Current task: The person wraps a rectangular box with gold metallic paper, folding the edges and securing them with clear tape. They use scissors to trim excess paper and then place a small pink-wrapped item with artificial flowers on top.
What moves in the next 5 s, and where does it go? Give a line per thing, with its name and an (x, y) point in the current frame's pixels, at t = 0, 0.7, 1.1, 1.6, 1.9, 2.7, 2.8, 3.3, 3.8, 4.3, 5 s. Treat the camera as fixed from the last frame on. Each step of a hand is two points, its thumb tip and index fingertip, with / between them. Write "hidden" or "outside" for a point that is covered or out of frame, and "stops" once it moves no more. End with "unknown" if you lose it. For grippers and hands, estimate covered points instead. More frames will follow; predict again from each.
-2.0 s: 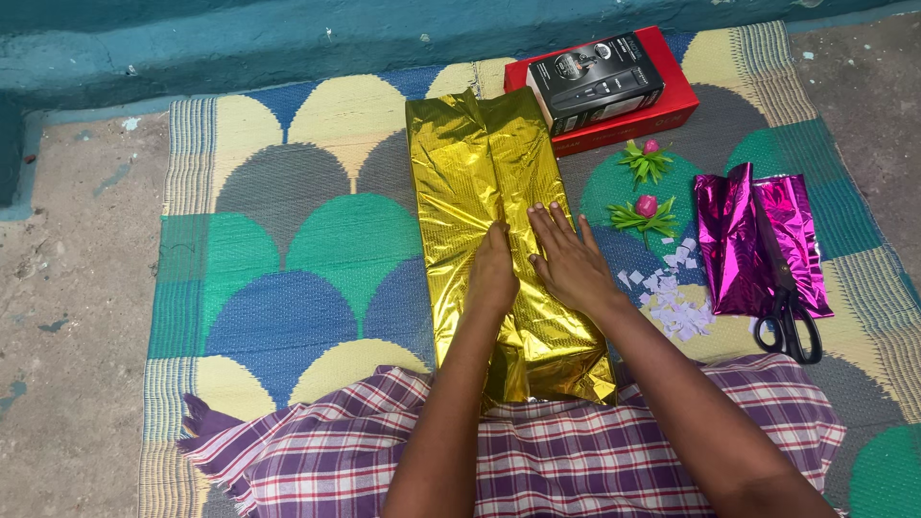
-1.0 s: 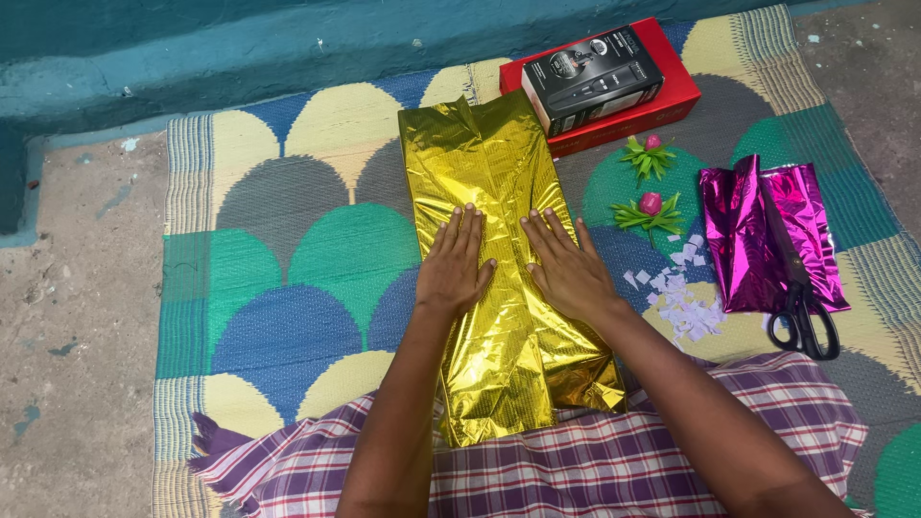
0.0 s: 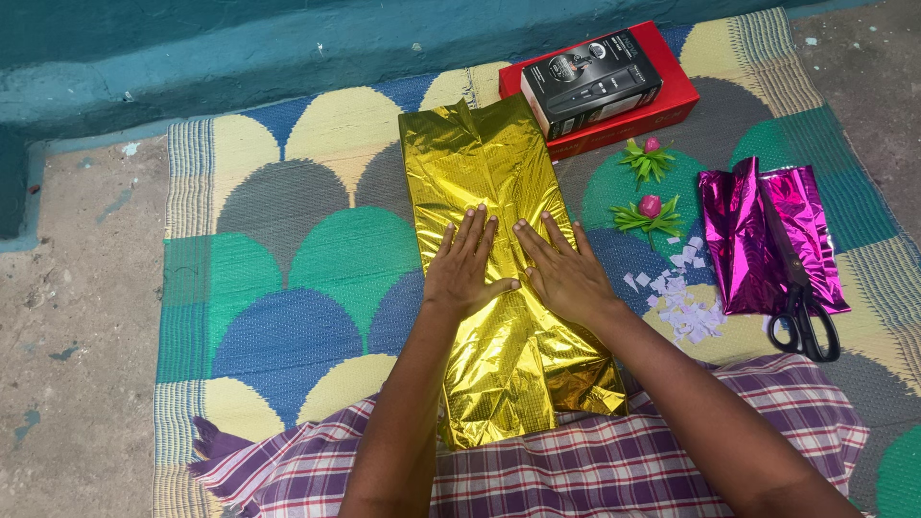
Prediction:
right hand: (530, 273)/(522, 225) (529, 276)/(516, 230) (526, 276)/(516, 231) (526, 278)/(514, 232) (524, 279)/(514, 232) (543, 225)/(534, 221) (549, 227)/(539, 225) (533, 248)/(529, 249) (524, 254)/(524, 254) (533, 262)/(529, 252) (533, 263)/(537, 257)

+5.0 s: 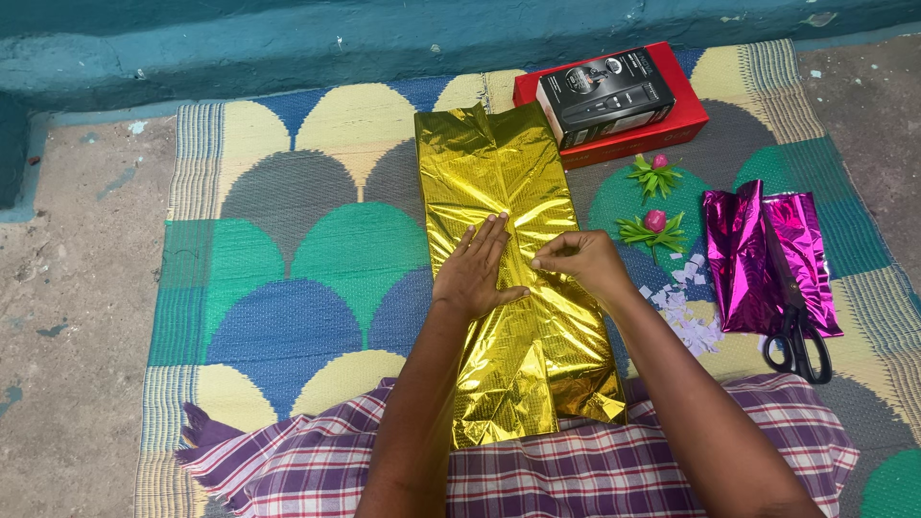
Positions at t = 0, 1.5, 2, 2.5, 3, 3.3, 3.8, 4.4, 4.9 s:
right hand: (537, 264)/(541, 259) (535, 295)/(517, 251) (533, 292)/(508, 252) (540, 273)/(519, 242) (529, 272)/(525, 263) (528, 273)/(531, 263) (533, 285)/(521, 249) (541, 294)/(517, 249) (542, 294)/(519, 251)

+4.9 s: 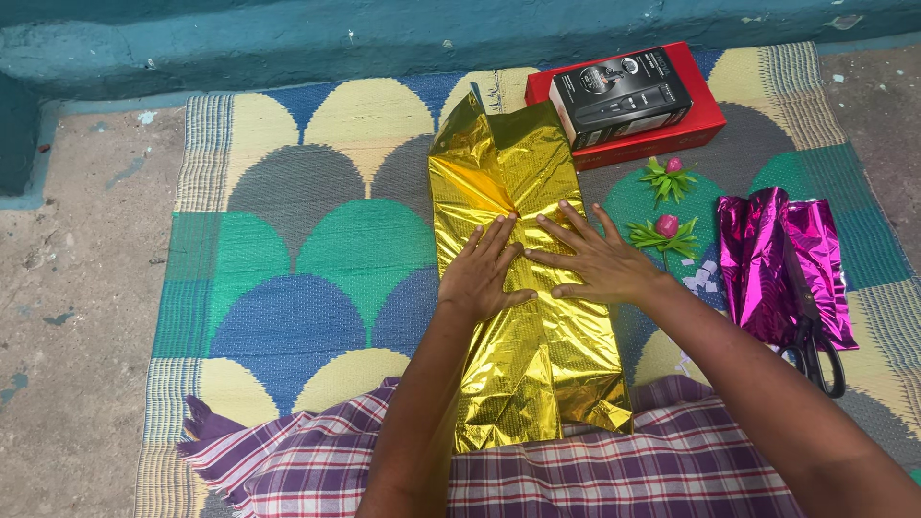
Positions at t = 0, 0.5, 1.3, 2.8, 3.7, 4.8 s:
left hand: (537, 298)/(519, 241) (538, 297)/(523, 243) (537, 296)/(523, 247) (538, 298)/(516, 234) (536, 295)/(514, 225) (533, 291)/(512, 221)
right hand: (549, 299)/(527, 253) (551, 299)/(529, 253) (550, 290)/(531, 250) (526, 297)/(533, 248) (557, 295)/(561, 253) (547, 387)/(545, 373)

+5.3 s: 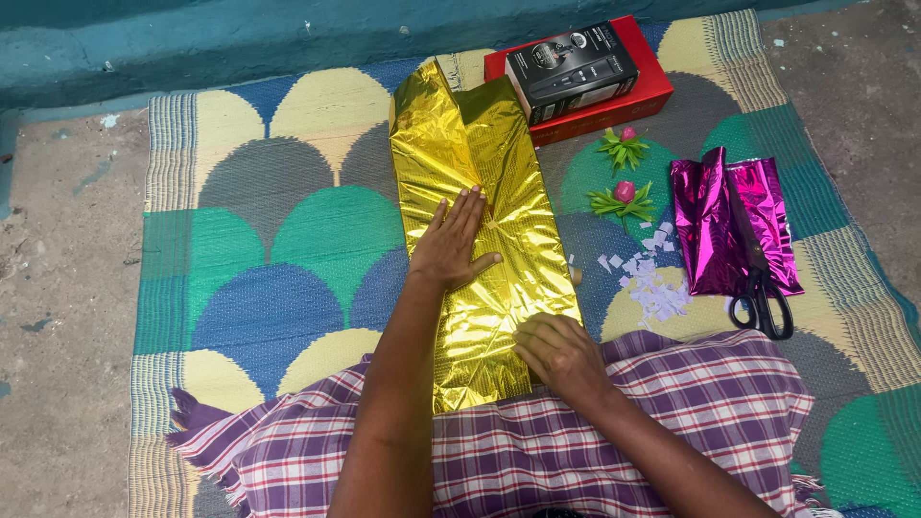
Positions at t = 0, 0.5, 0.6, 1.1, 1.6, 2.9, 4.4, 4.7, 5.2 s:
left hand: (503, 255)/(482, 198) (490, 273)/(487, 249) (496, 291)/(494, 270) (505, 310)/(500, 285) (493, 312)/(496, 281) (503, 316)/(506, 306) (523, 336)/(510, 309) stops
right hand: (519, 351)/(519, 337) (518, 349)/(518, 337) (519, 350)/(518, 337) (520, 352)/(516, 332) (532, 341)/(538, 287) (520, 352)/(519, 298) (514, 362)/(524, 296) (523, 357)/(531, 296) (577, 267)/(564, 251)

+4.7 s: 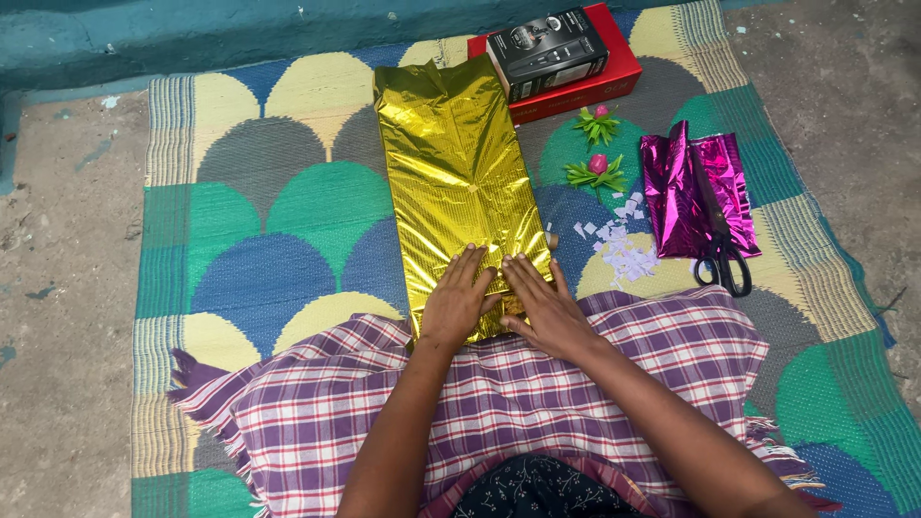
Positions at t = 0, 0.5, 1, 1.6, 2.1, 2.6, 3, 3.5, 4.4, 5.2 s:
small roll of clear tape: (551, 242) (538, 246) (524, 251) (499, 266) (499, 275) (496, 273) (498, 275) (494, 276) stops
right hand: (501, 316)/(508, 261) (553, 243)/(541, 229) (518, 266)/(524, 242) (499, 280)/(502, 240) (502, 282)/(502, 255) (502, 281)/(503, 276) (499, 284)/(490, 261) (502, 277)/(493, 261) (494, 293)/(481, 266) (492, 271)/(486, 269)

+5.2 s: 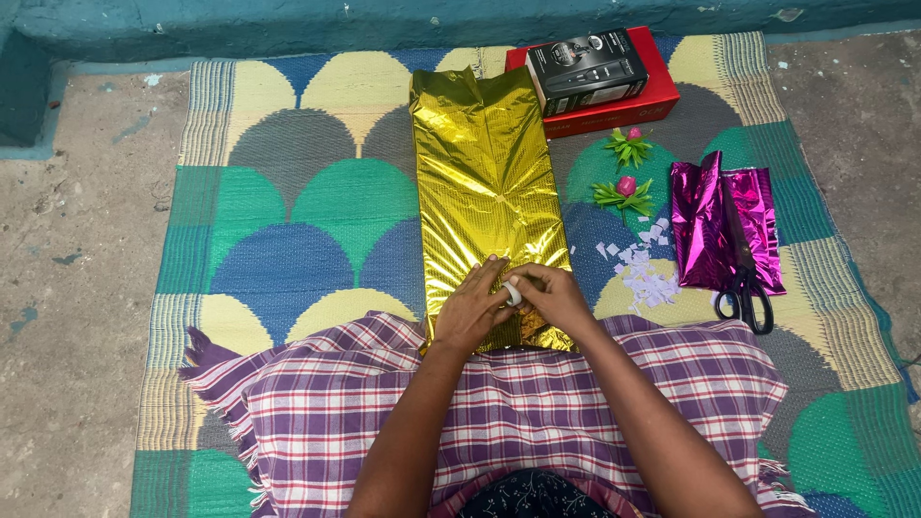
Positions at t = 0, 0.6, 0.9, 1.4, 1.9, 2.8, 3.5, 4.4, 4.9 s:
left hand: (514, 314)/(508, 295) (513, 311)/(513, 283) (515, 311)/(510, 283) (513, 314)/(506, 286) (515, 311)/(507, 284) (514, 313)/(506, 292) (516, 313)/(510, 282) (516, 311)/(501, 262) (518, 312)/(510, 278)
right hand: (511, 281)/(505, 278) (513, 303)/(503, 276) (513, 299)/(505, 276) (513, 301)/(508, 285) (518, 293)/(515, 282) (521, 282)/(524, 272) (520, 275)/(520, 266) (520, 288)/(513, 277) (524, 289)/(526, 275)

